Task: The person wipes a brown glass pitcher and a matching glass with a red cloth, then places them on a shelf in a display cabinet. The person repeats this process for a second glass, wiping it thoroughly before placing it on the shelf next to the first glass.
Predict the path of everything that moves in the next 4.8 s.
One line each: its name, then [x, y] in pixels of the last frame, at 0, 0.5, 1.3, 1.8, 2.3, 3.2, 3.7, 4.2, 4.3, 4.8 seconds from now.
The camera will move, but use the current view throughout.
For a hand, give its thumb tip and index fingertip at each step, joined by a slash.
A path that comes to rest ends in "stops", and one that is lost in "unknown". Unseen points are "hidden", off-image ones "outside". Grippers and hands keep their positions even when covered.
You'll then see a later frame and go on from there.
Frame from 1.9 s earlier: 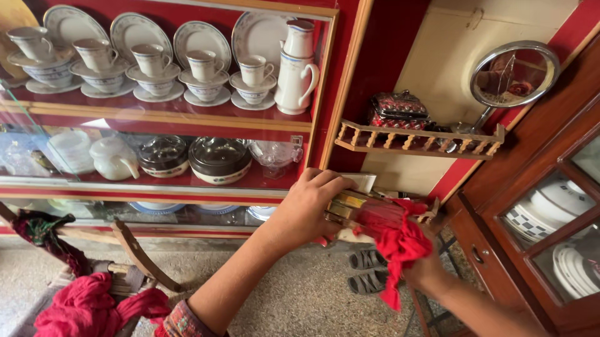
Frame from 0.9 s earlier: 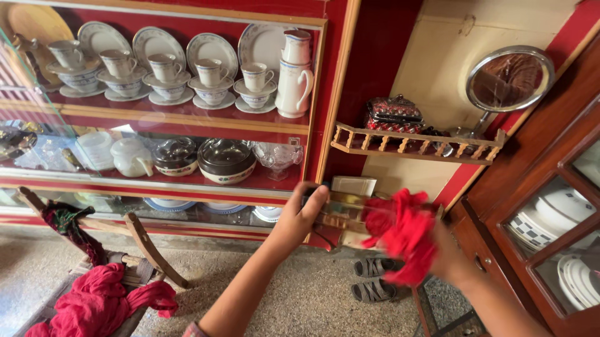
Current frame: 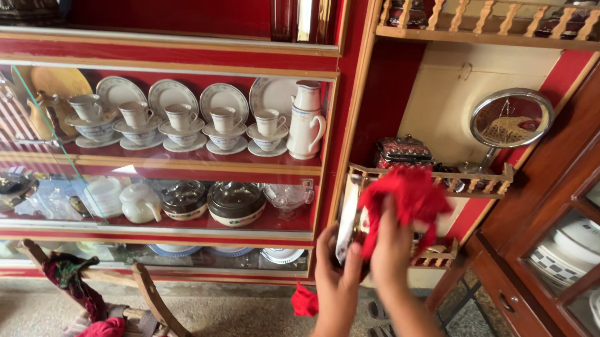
brown drinking glass: [352, 217] [264, 186] [255, 184] [250, 120] [231, 81] outside [256, 7] stops
red cloth: [403, 198] [316, 214] [287, 164] [271, 143] [265, 119] [273, 46] [277, 51] stops
left hand: [354, 245]/[338, 224] [249, 206]/[269, 199] [264, 206]/[255, 184] [237, 138]/[240, 123] [244, 97]/[212, 76] [254, 3]/outside [273, 26]/[246, 2] [269, 20]/[250, 10] [266, 21]/[252, 9] [272, 26]/[242, 7]
right hand: [391, 203]/[374, 199] [308, 212]/[315, 201] [283, 143]/[281, 133] [256, 132]/[277, 101] [261, 100]/[246, 100] [281, 23]/[284, 10] [269, 25]/[284, 33] [273, 29]/[284, 30] stops

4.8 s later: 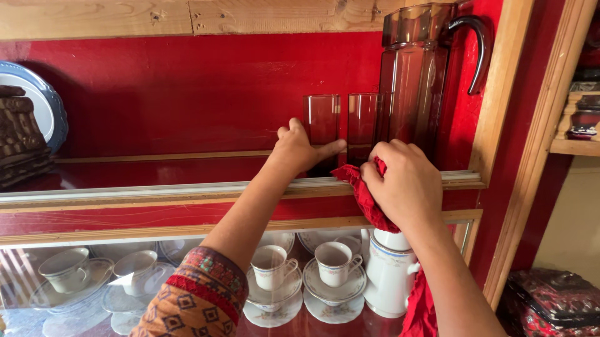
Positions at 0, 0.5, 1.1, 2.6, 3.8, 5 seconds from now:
red cloth: [372, 197] [370, 197] [369, 197] [354, 327] outside hidden
left hand: [343, 149]/[293, 127] [335, 154]/[306, 124] [340, 155]/[309, 129] [357, 323]/[347, 283] outside unknown
right hand: [366, 163]/[377, 163] [368, 164]/[374, 162] [367, 165]/[375, 164] [394, 326]/[371, 276] outside outside

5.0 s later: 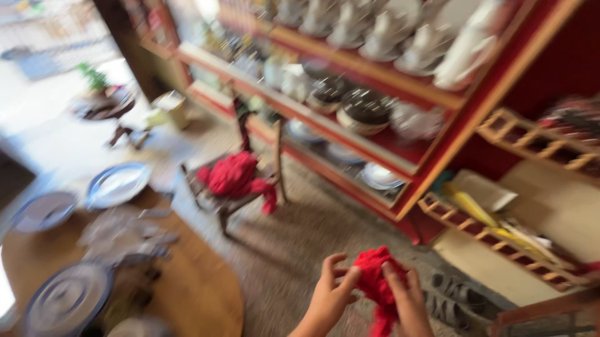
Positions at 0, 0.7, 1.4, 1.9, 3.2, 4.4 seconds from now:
red cloth: [379, 279] outside outside [188, 321] [144, 306] outside
brown drinking glass: hidden [127, 284] [127, 284] [127, 284] [137, 266] outside
left hand: [354, 274]/[346, 259] [230, 323]/[225, 315] outside [149, 311]/[150, 310] [146, 278]/[148, 278] [95, 324]/outside
right hand: [391, 265]/[387, 260] [259, 315]/[259, 304] outside/[189, 328] [191, 302]/[205, 291] [151, 290]/[168, 288] outside

